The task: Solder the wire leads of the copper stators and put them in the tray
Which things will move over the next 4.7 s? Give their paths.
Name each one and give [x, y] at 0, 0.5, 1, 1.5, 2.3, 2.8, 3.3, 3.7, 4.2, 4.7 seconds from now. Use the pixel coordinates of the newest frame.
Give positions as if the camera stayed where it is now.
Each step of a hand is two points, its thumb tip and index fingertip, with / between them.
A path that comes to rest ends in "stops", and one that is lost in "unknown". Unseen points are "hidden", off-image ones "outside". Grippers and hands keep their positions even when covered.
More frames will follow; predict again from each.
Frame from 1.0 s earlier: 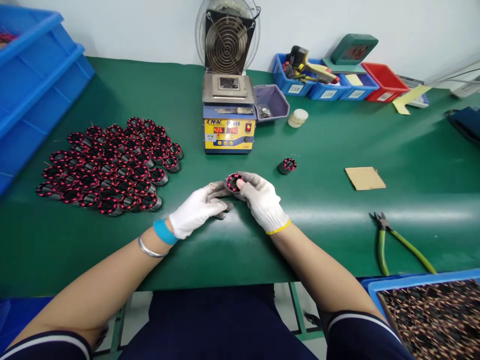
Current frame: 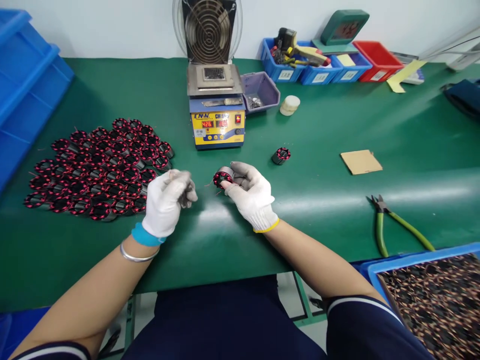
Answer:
black stator with red copper windings: [223, 178] [232, 175] [236, 162] [213, 29] [204, 20] [182, 147] [199, 161] [217, 53] [208, 54] [210, 51]
left hand: [191, 174]/[193, 187] [192, 181]/[197, 197] [197, 178]/[199, 190] [220, 185]/[221, 188] [222, 187]/[223, 189] [205, 174]/[187, 153] [209, 178]/[200, 157] [215, 183]/[207, 161] [217, 184]/[212, 165] [218, 185]/[213, 165]
right hand: [220, 180]/[228, 164] [226, 180]/[236, 161] [234, 165]/[243, 150] [213, 40]/[220, 25] [205, 27]/[212, 21] [185, 144]/[196, 130] [201, 157]/[205, 156] [221, 61]/[228, 54] [213, 61]/[219, 53] [215, 57]/[221, 53]

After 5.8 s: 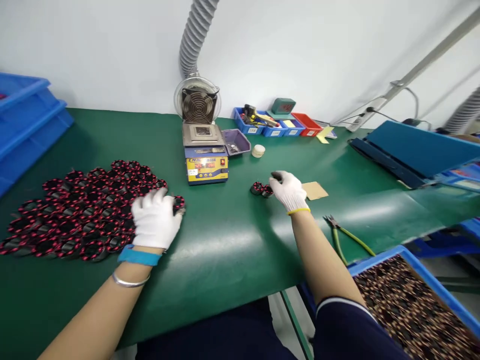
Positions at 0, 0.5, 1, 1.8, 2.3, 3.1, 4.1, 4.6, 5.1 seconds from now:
black stator with red copper windings: [179, 205] [196, 210] [204, 212] [200, 215] [207, 208] [209, 205] [207, 207] [213, 202] [222, 145]
left hand: [182, 205]/[175, 201] [201, 213]/[193, 197] [205, 216]/[201, 206] [211, 221]/[201, 197] [205, 218]/[203, 223] [208, 223]/[209, 212] [190, 210]/[182, 222] [179, 204]/[185, 214] [201, 204]/[199, 206]
right hand: [267, 180]/[267, 175] [208, 216]/[202, 199] [214, 212]/[208, 198] [200, 215]/[202, 206] [208, 212]/[212, 199] [213, 203]/[210, 197] [209, 212]/[213, 201] [214, 208]/[219, 195] [218, 150]/[224, 141]

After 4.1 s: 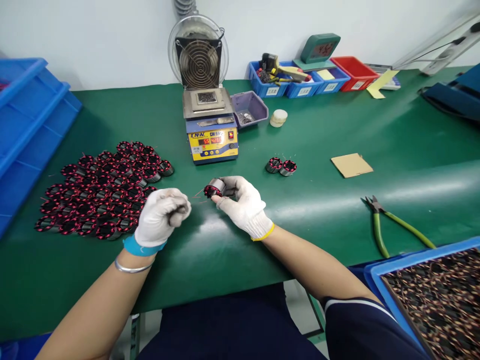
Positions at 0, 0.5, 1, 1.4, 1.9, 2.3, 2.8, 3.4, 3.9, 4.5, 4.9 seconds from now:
black stator with red copper windings: [214, 189] [221, 183] [219, 111] [206, 69] [201, 73] [194, 74] [172, 178] [205, 93] [205, 82] [207, 86] [218, 78]
left hand: [187, 194]/[180, 208] [173, 188]/[183, 199] [203, 187]/[204, 188] [209, 193]/[210, 191] [210, 193]/[211, 193] [207, 189]/[205, 182] [187, 186]/[179, 169] [206, 191]/[194, 172] [208, 192]/[199, 174] [207, 193]/[199, 174] [209, 197]/[204, 178]
right hand: [211, 196]/[217, 183] [218, 191]/[224, 175] [220, 120]/[228, 107] [210, 85]/[214, 67] [210, 86]/[207, 73] [197, 85]/[205, 76] [173, 182]/[178, 170] [210, 100]/[212, 90] [209, 88]/[211, 79] [209, 90]/[212, 83] [223, 80]/[224, 78]

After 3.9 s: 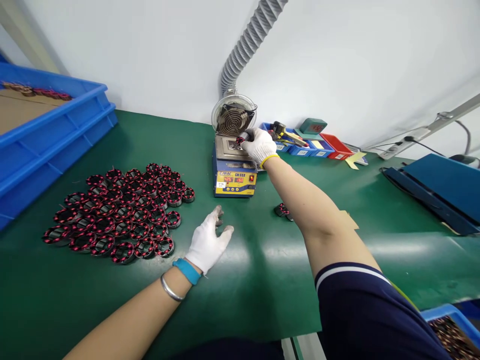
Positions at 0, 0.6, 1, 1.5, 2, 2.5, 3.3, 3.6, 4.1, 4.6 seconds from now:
black stator with red copper windings: [244, 138] [244, 141] [257, 140] [313, 215] [304, 218] stops
black stator with red copper windings: [173, 220] [173, 220] [173, 220] [195, 225] [214, 230] [221, 233] [235, 226] stops
left hand: [229, 226]/[220, 206] [228, 227]/[220, 207] [231, 231]/[227, 212] [199, 220]/[183, 220] [222, 233]/[217, 222] [227, 236]/[221, 223] [229, 243]/[224, 246] [235, 237]/[228, 243] [248, 249]/[244, 235] [246, 239]/[237, 245]
right hand: [242, 141]/[243, 134] [241, 142]/[243, 136] [258, 140]/[257, 138] [316, 216]/[308, 214] [237, 241]/[233, 222] [229, 239]/[228, 222] [239, 234]/[240, 214] [241, 235]/[239, 215] [247, 229]/[239, 210] [244, 235]/[243, 212]

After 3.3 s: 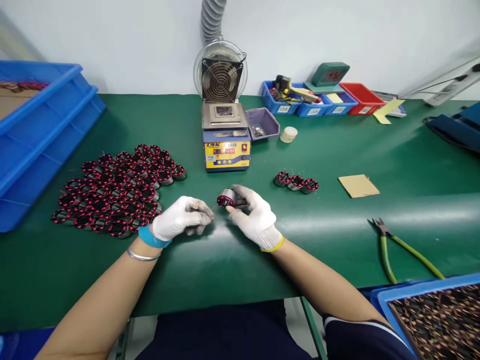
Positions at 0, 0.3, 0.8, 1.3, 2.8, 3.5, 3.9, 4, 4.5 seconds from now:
black stator with red copper windings: [227, 199] [226, 200] [228, 197] [227, 198] [234, 92] [226, 76] [205, 161] [200, 183] [227, 120]
left hand: [213, 215]/[211, 219] [220, 209]/[214, 216] [231, 220]/[232, 207] [229, 210]/[223, 217] [224, 204]/[222, 205] [221, 202]/[220, 197] [209, 193]/[201, 175] [205, 193]/[200, 176] [211, 194]/[195, 172]
right hand: [228, 207]/[229, 186] [227, 206]/[228, 188] [232, 200]/[228, 182] [229, 206]/[231, 184] [233, 98]/[235, 81] [226, 93]/[229, 81] unknown

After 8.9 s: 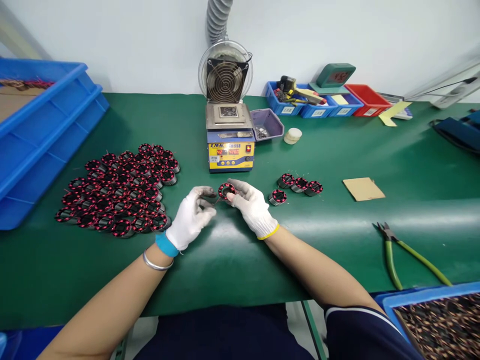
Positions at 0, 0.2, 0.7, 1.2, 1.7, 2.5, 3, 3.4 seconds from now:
black stator with red copper windings: [227, 191] [223, 194] [223, 195] [237, 115] [232, 87] [229, 84] [196, 184] [210, 183]
left hand: [214, 209]/[214, 195] [225, 208]/[222, 208] [217, 200]/[213, 212] [222, 199]/[221, 192] [226, 202]/[226, 196] [225, 201]/[224, 193] [207, 192]/[193, 171] [216, 197]/[205, 172]
right hand: [225, 194]/[226, 180] [222, 197]/[224, 180] [221, 201]/[225, 179] [234, 125]/[240, 101] [232, 100]/[229, 83] [228, 101]/[228, 79] [195, 179]/[197, 172] [202, 176]/[209, 172]

